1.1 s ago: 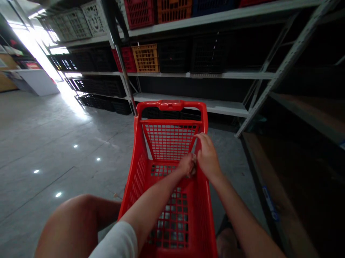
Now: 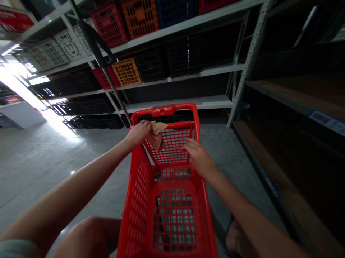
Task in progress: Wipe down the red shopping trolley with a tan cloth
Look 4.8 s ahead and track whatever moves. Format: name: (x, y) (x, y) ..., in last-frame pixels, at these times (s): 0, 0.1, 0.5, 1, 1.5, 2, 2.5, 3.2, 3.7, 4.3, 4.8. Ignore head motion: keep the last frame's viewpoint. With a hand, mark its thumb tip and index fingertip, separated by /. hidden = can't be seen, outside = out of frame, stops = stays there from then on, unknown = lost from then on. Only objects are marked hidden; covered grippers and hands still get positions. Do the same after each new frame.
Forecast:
tan cloth: (157, 134) (151, 134) (194, 124) (151, 131) (193, 127) (196, 149) (188, 127) (178, 146) (180, 159) (169, 128) (168, 163)
left hand: (150, 131)/(152, 129) (146, 132)/(151, 127) (189, 127)/(193, 122) (149, 129)/(149, 128) (183, 125)/(187, 122) (190, 149)/(193, 147) (179, 131)/(180, 126) (171, 146)/(172, 140) (177, 160)/(179, 157) (159, 131)/(159, 125) (161, 158)/(163, 156)
right hand: (193, 152)/(181, 152) (191, 152)/(180, 155) (190, 155)/(182, 156) (187, 155)/(181, 155) (196, 150)/(188, 142) (199, 152)/(192, 143) (198, 154)/(188, 141) (194, 157)/(181, 148) (193, 157)/(181, 149) (190, 160)/(178, 154) (188, 157)/(179, 153)

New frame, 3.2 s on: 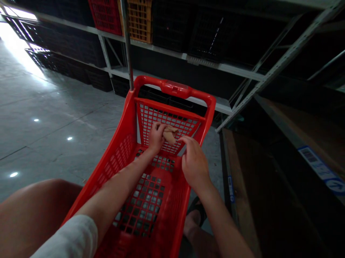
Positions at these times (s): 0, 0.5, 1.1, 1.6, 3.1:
red shopping trolley: (154, 163) (152, 163) (152, 165) (150, 165) (161, 168)
tan cloth: (170, 135) (166, 148) (171, 111) (152, 149) hidden
left hand: (163, 132)/(166, 126) (163, 149)/(166, 146) (157, 111)/(159, 104) (146, 140)/(150, 139) unknown
right hand: (188, 155)/(178, 140) (187, 155)/(177, 142) (183, 157)/(172, 146) (182, 153)/(172, 145) (182, 152)/(176, 150)

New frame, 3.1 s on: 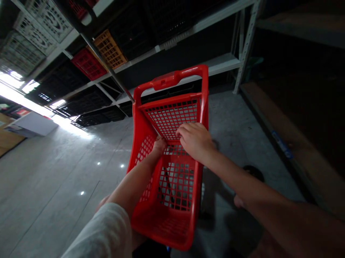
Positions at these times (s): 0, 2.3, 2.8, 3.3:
red shopping trolley: (171, 154) (162, 158) (162, 155) (164, 158)
tan cloth: hidden (159, 155) (143, 129) (157, 177)
right hand: (182, 134)/(178, 135) (169, 157)/(170, 161) stops

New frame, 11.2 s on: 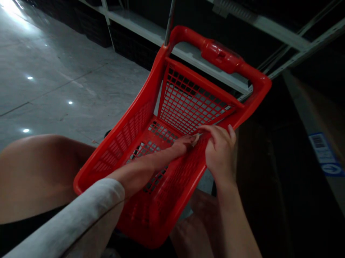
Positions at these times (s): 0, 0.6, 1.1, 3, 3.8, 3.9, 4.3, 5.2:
red shopping trolley: (164, 136) (172, 138) (170, 138) (172, 136) (173, 137) (173, 137) (175, 131) (168, 129)
tan cloth: hidden (160, 124) hidden (156, 159) (147, 184) (138, 186) (152, 150) (147, 219)
right hand: (211, 139)/(198, 129) (208, 137)/(194, 131) (208, 137)/(193, 132) (205, 135)/(193, 135) (208, 137)/(195, 135) (208, 137)/(195, 136) (210, 138)/(197, 134) (170, 171)/(162, 165)

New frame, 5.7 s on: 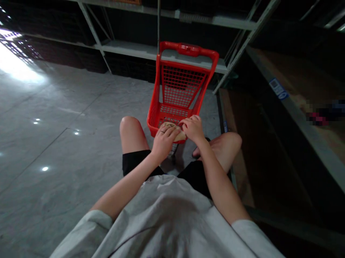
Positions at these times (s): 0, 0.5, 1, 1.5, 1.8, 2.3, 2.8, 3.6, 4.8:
red shopping trolley: (177, 99) (182, 95) (191, 89) (198, 85) (189, 92) (183, 93) (172, 91) (168, 92) (169, 90)
tan cloth: (177, 132) (175, 122) (186, 120) (195, 116) (199, 123) (189, 126) (208, 112) (204, 110) (194, 128)
left hand: (174, 137)/(179, 130) (167, 128)/(177, 121) (180, 121)/(188, 111) (188, 119)/(195, 114) (184, 126)/(185, 120) (181, 133)/(181, 130) (182, 132)/(179, 131) (181, 132)/(176, 129) (182, 128)/(176, 126)
right hand: (184, 124)/(179, 125) (198, 115)/(192, 115) (191, 122)/(191, 117) (193, 120)/(197, 112) (203, 125)/(202, 120) (186, 135)/(184, 128) (212, 117)/(212, 113) (208, 111)/(210, 108) (195, 127)/(197, 123)

